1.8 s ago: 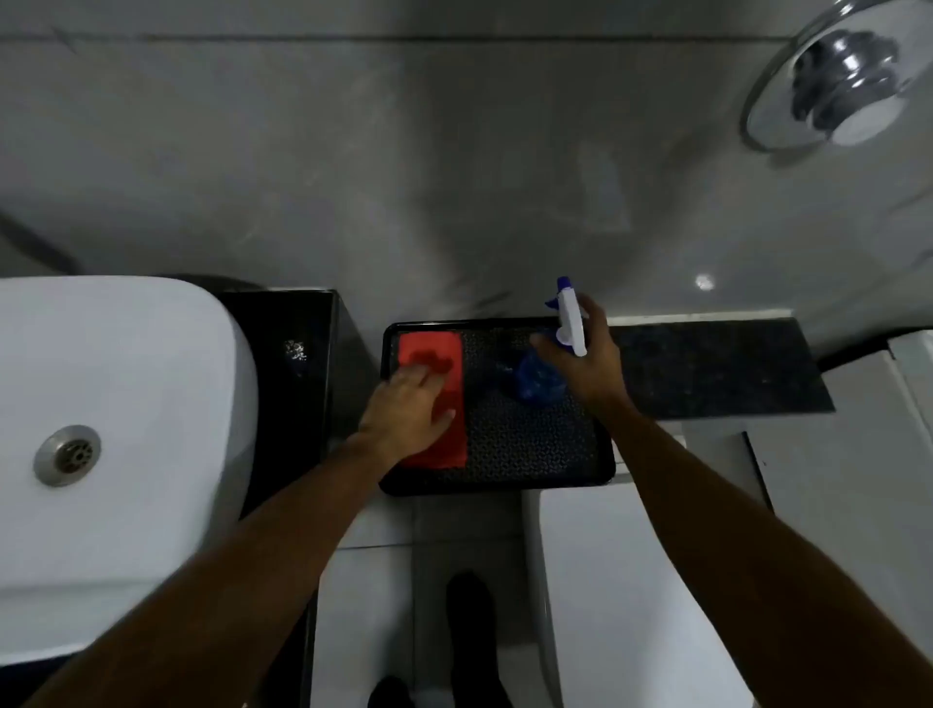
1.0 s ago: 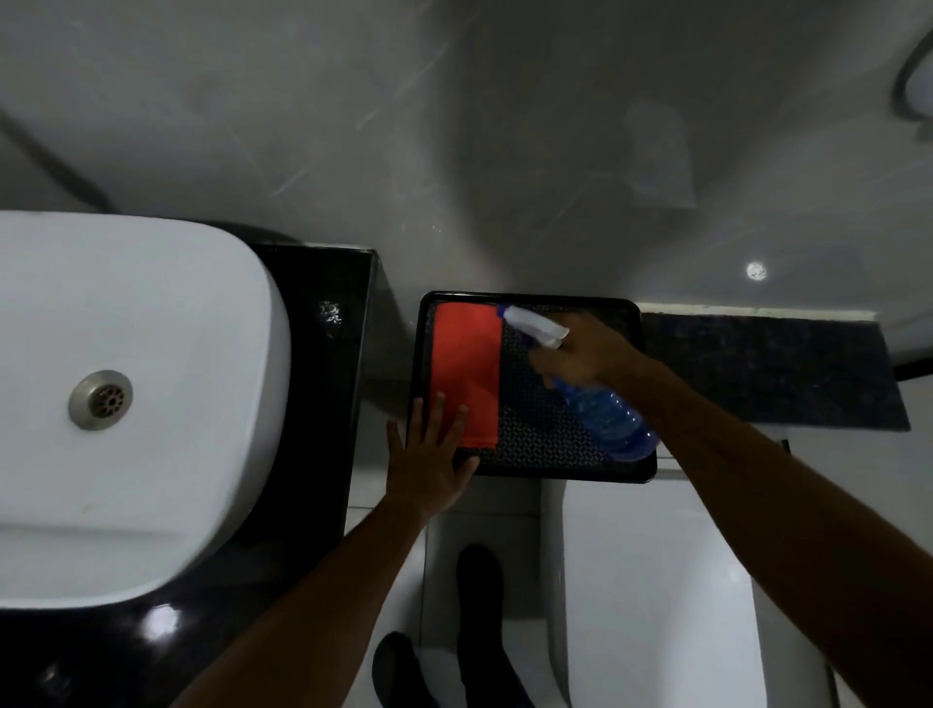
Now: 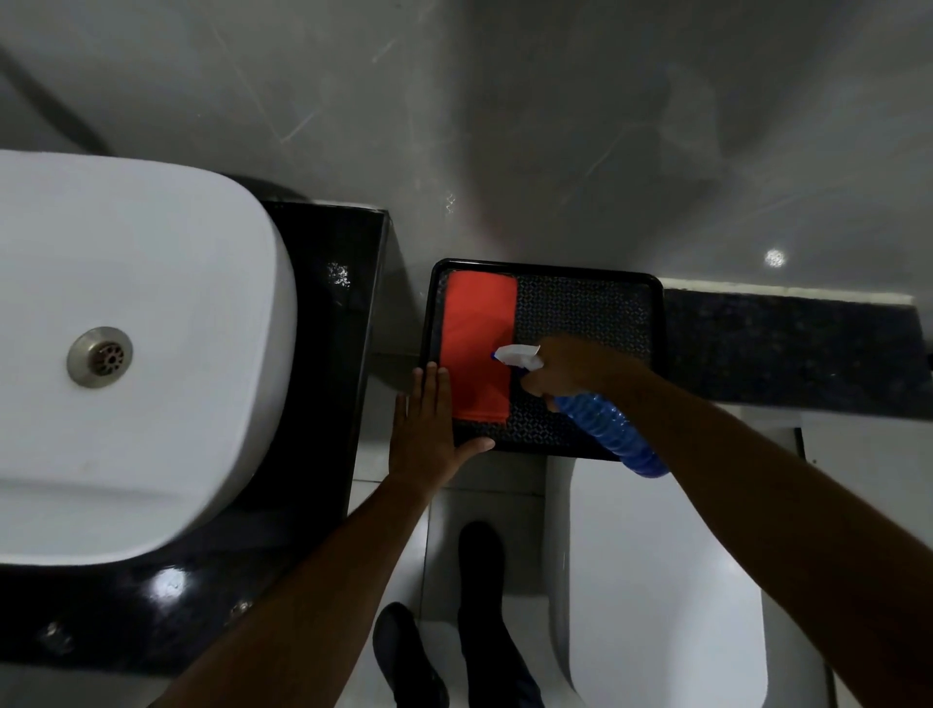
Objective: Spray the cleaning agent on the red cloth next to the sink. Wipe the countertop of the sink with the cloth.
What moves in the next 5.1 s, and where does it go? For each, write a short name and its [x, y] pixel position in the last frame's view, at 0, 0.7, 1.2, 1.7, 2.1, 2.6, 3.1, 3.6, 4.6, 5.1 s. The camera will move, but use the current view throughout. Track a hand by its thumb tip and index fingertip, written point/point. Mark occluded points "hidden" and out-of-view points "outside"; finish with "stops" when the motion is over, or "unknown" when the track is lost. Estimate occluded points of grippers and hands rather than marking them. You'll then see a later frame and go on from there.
red cloth: [477, 346] [477, 346] [477, 346] [477, 346] [477, 346] [477, 346] [477, 346] [477, 346] [427, 172] [356, 246]
blue spray bottle with white nozzle: [588, 413] [592, 375] [607, 420] [592, 384] [603, 406] [622, 342] [595, 316] [609, 305] stops
left hand: [495, 439]/[438, 369] [496, 442]/[443, 367] [495, 440]/[444, 368] [494, 442]/[458, 371] [493, 441]/[456, 371] [494, 440]/[456, 370] [494, 441]/[456, 368] [495, 439]/[457, 367] [394, 375]/[376, 300] [290, 333]/[239, 256]
right hand: [528, 389]/[524, 382] [542, 330]/[543, 328] [541, 392]/[541, 372] [535, 336]/[515, 300] [541, 383]/[537, 368] [608, 283]/[604, 276] [597, 272]/[615, 243] [495, 374]/[501, 342] [383, 199]/[366, 167] [338, 275]/[325, 255]

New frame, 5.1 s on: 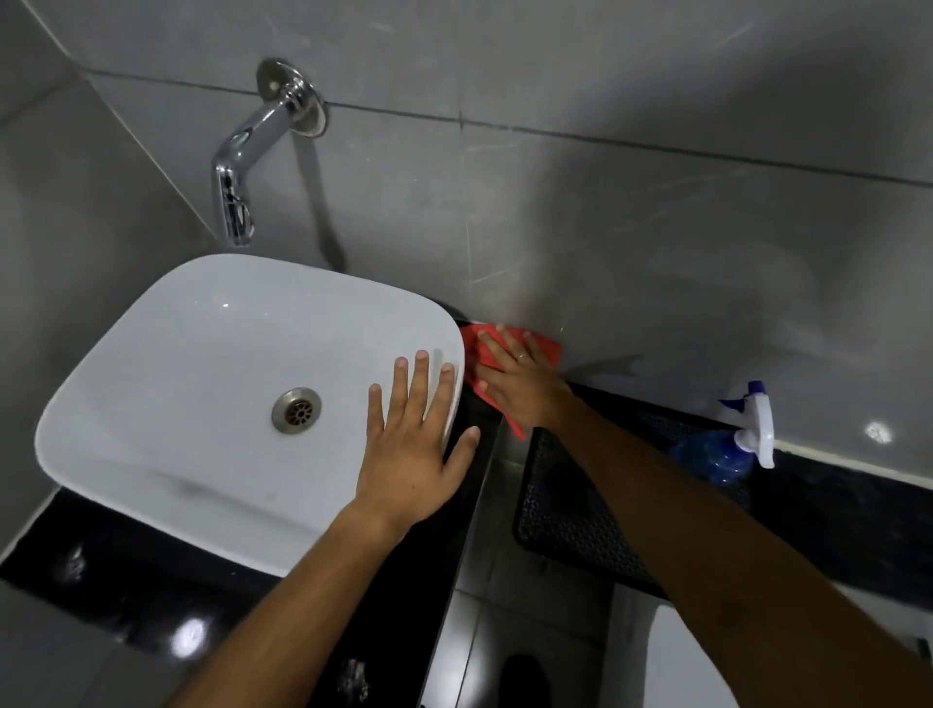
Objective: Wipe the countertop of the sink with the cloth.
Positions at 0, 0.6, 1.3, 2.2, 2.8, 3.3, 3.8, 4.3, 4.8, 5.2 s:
red cloth: [503, 362] [507, 384] [404, 607] outside [360, 663] [272, 644] [180, 601] [124, 561] [112, 518] [121, 504]
left hand: [469, 426]/[444, 363] [438, 433]/[431, 377] [287, 523]/[289, 457] [268, 541]/[266, 475] [406, 661]/[376, 586] [294, 621]/[286, 549] [206, 577]/[203, 510] [146, 542]/[142, 477] [122, 487]/[126, 435] [132, 464]/[147, 420]
right hand: [485, 382]/[473, 363] [466, 409]/[449, 375] [382, 653]/[377, 595] [321, 639]/[337, 603] [310, 534]/[301, 483] [282, 535]/[255, 485] [124, 571]/[92, 507] [83, 544]/[54, 481] [100, 528]/[53, 479] [112, 522]/[57, 475]

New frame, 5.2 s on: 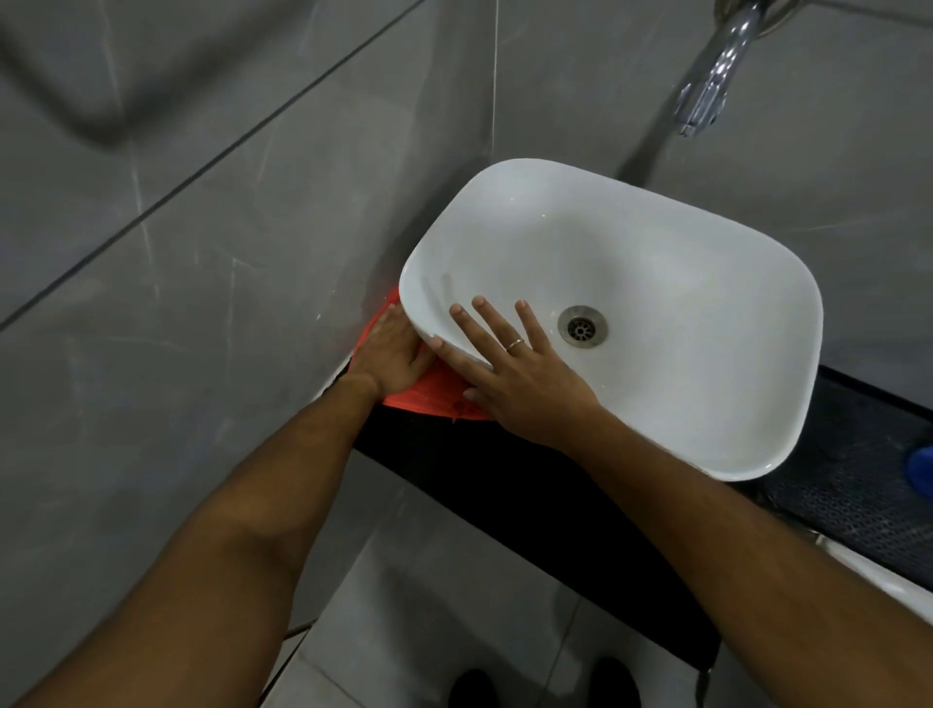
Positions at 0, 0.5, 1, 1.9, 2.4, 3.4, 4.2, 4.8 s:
red cloth: [415, 380] [380, 437] [481, 495] [377, 398] [363, 400] [609, 541] [707, 607] [762, 413]
left hand: [439, 344]/[440, 308] [392, 426]/[381, 376] [511, 467]/[503, 414] [405, 333]/[425, 291] [402, 332]/[422, 292] [653, 443]/[662, 381] [815, 472]/[802, 401] [806, 478]/[818, 410]
right hand: [467, 387]/[442, 332] [463, 386]/[447, 327] [457, 390]/[447, 331] [351, 450]/[336, 416] [341, 441]/[333, 413] [596, 590]/[583, 561] [731, 569]/[761, 540] [737, 389]/[787, 362]

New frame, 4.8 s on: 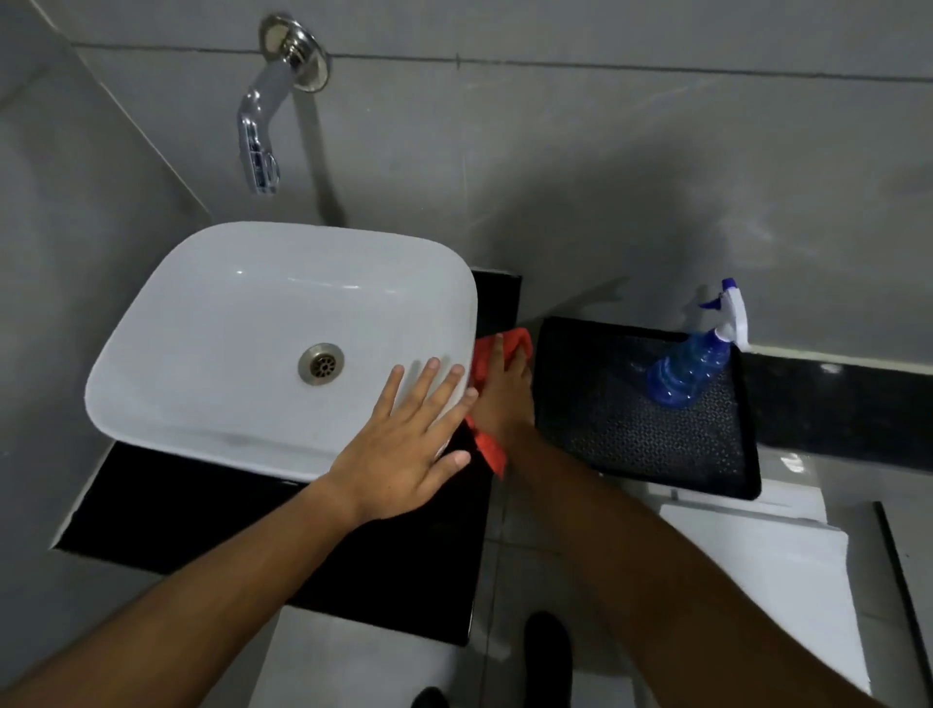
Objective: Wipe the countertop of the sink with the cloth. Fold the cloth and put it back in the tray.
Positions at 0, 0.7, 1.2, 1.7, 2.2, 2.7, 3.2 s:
red cloth: [493, 387] [502, 349] [506, 450] [560, 422] [601, 354] [610, 356] [611, 366]
left hand: [462, 450]/[466, 387] [465, 454]/[469, 385] [471, 446]/[470, 380] [585, 366]/[580, 367] [570, 300]/[569, 303] [556, 332]/[563, 325] [561, 379]/[559, 371]
right hand: [464, 374]/[501, 336] [484, 338]/[501, 309] [505, 465]/[514, 422] [611, 406]/[666, 330] [683, 352]/[680, 349] [675, 348]/[659, 329] [661, 329]/[660, 317]

